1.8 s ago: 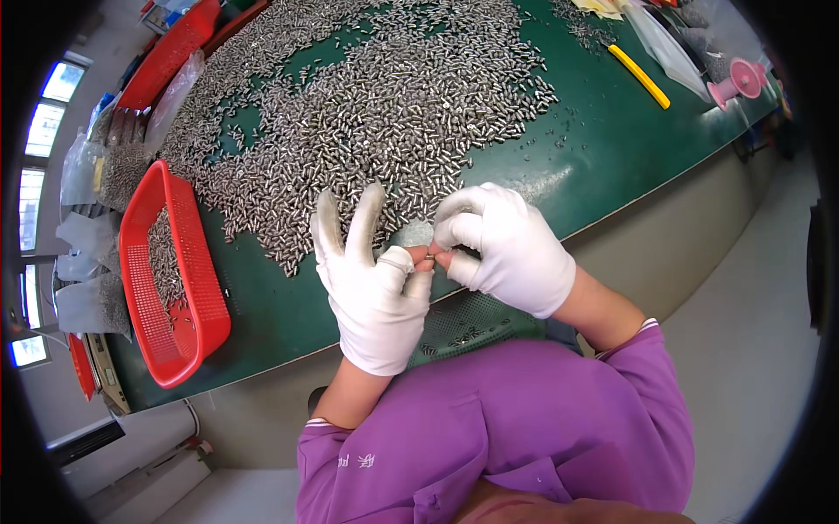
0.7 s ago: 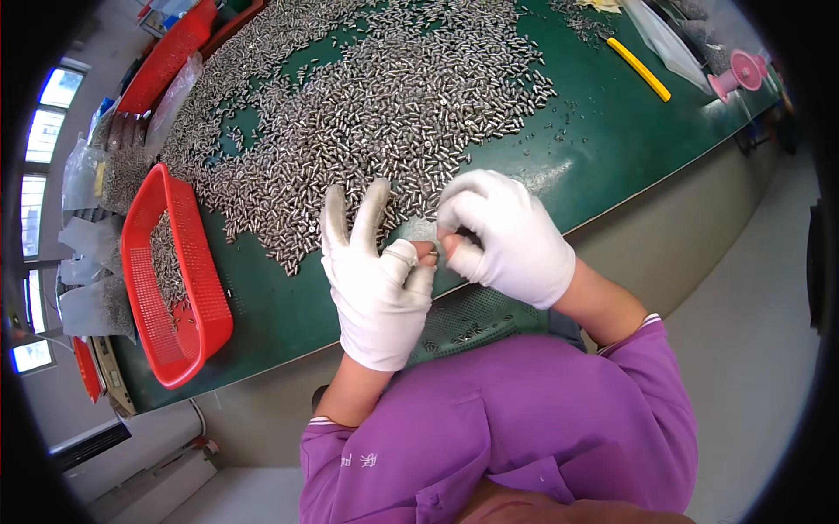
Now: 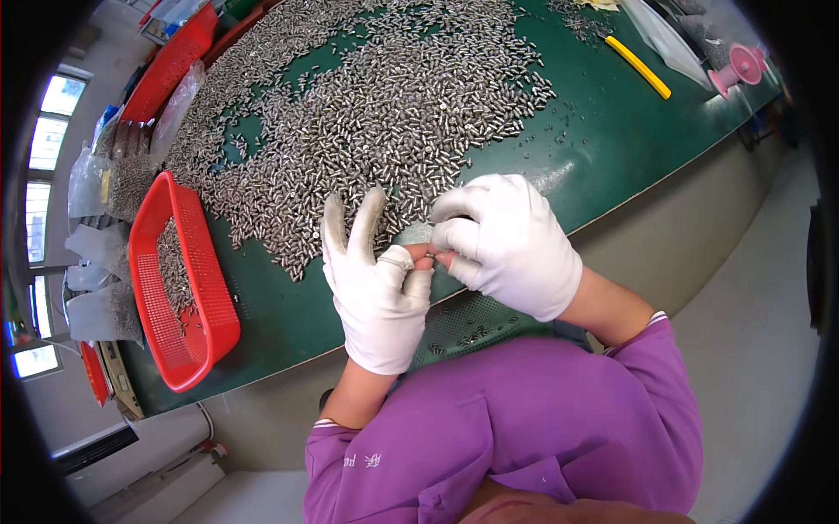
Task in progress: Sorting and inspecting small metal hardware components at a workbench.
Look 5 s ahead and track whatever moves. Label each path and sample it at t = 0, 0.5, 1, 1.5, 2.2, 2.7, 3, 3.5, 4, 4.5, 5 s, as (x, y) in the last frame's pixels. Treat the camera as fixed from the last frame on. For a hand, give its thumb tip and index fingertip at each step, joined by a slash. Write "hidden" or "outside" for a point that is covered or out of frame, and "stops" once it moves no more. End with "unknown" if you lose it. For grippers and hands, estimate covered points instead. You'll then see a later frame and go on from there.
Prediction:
left hand: (421, 258)/(412, 253) (421, 258)/(410, 256) (415, 255)/(406, 251) (423, 260)/(410, 253) (425, 258)/(416, 247) (424, 263)/(416, 252) (423, 264)/(415, 251) (409, 279)/(399, 265) (401, 247)/(394, 239) (409, 245)/(400, 241) (409, 255)/(402, 248)
right hand: (446, 255)/(449, 244) (436, 256)/(445, 245) (467, 217)/(465, 207) (454, 256)/(449, 246) (443, 252)/(448, 242) (447, 260)/(447, 239) (446, 266)/(448, 244) (451, 251)/(450, 236) (445, 242)/(445, 235) (438, 244)/(446, 232) (435, 249)/(441, 239)

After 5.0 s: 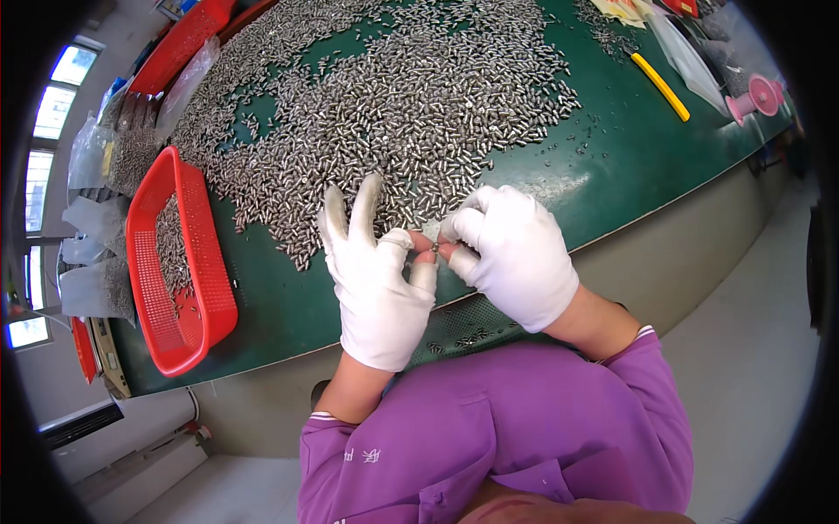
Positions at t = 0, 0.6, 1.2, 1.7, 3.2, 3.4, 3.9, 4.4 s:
small metal sleeve: hidden hidden (424, 241) (430, 244) (430, 262) (431, 260) hidden hidden
left hand: (420, 252)/(413, 245) (433, 291)/(423, 283) (411, 244)/(405, 238) (418, 251)/(408, 246) (415, 264)/(412, 255) (413, 263)/(411, 255) (432, 299)/(419, 291) (400, 265)/(395, 254)
right hand: (447, 248)/(454, 239) (475, 284)/(471, 272) (451, 244)/(455, 237) (445, 251)/(449, 237) (447, 269)/(442, 250) (447, 269)/(450, 253) (485, 274)/(479, 259) (527, 219)/(525, 209)

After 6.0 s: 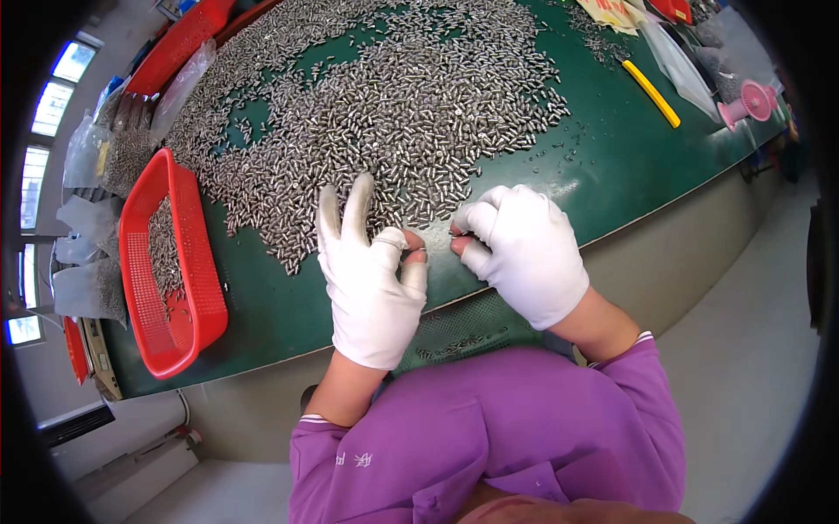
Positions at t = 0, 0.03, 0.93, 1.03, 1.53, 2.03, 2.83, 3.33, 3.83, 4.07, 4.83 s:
small metal sleeve: (419, 249) (423, 252) (422, 263) (423, 262) (425, 266) (427, 272) hidden hidden hidden hidden hidden
small metal pin: (456, 236) (453, 238) (430, 253) (429, 257) (428, 266) (431, 272) hidden hidden hidden hidden hidden
small metal sleeve: hidden hidden hidden hidden hidden hidden hidden (420, 254) (426, 255) (426, 262) (441, 289)
left hand: (411, 251)/(406, 242) (411, 254)/(406, 245) (412, 270)/(399, 259) (412, 270)/(400, 261) (412, 270)/(400, 267) (412, 274)/(402, 265) (391, 258)/(380, 248) (405, 259)/(398, 250) (408, 258)/(401, 251) (406, 263)/(400, 255) (415, 295)/(410, 290)
right hand: (460, 241)/(467, 226) (456, 244)/(464, 229) (436, 259)/(442, 248) (435, 263)/(440, 251) (434, 272)/(441, 260) (433, 278)/(439, 264) (438, 237)/(438, 224) (441, 257)/(437, 249) (438, 260)/(445, 247) (436, 263)/(440, 252) (454, 285)/(449, 275)

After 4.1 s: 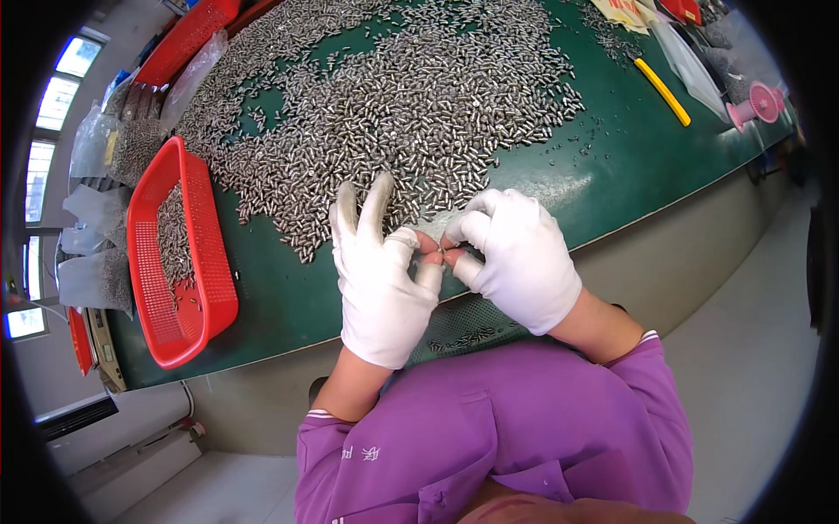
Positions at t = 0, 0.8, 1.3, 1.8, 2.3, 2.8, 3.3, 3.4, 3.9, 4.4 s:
small metal sleeve: (442, 252) (456, 280) hidden hidden hidden hidden hidden hidden hidden hidden
small metal sleeve: hidden hidden hidden (398, 240) (412, 241) (443, 248) (441, 244) (441, 243) (450, 266) hidden
left hand: (421, 253)/(416, 244) (429, 285)/(425, 280) (392, 266)/(391, 252) (389, 250)/(381, 240) (401, 245)/(397, 237) (430, 253)/(420, 243) (427, 251)/(418, 243) (423, 250)/(418, 244) (428, 267)/(422, 262) (417, 240)/(411, 226)
right hand: (452, 252)/(456, 241) (470, 275)/(465, 265) (486, 258)/(465, 244) (519, 194)/(521, 184) (481, 227)/(487, 217) (457, 254)/(467, 243) (455, 244)/(460, 236) (453, 244)/(458, 235) (459, 271)/(464, 258) (477, 215)/(473, 200)

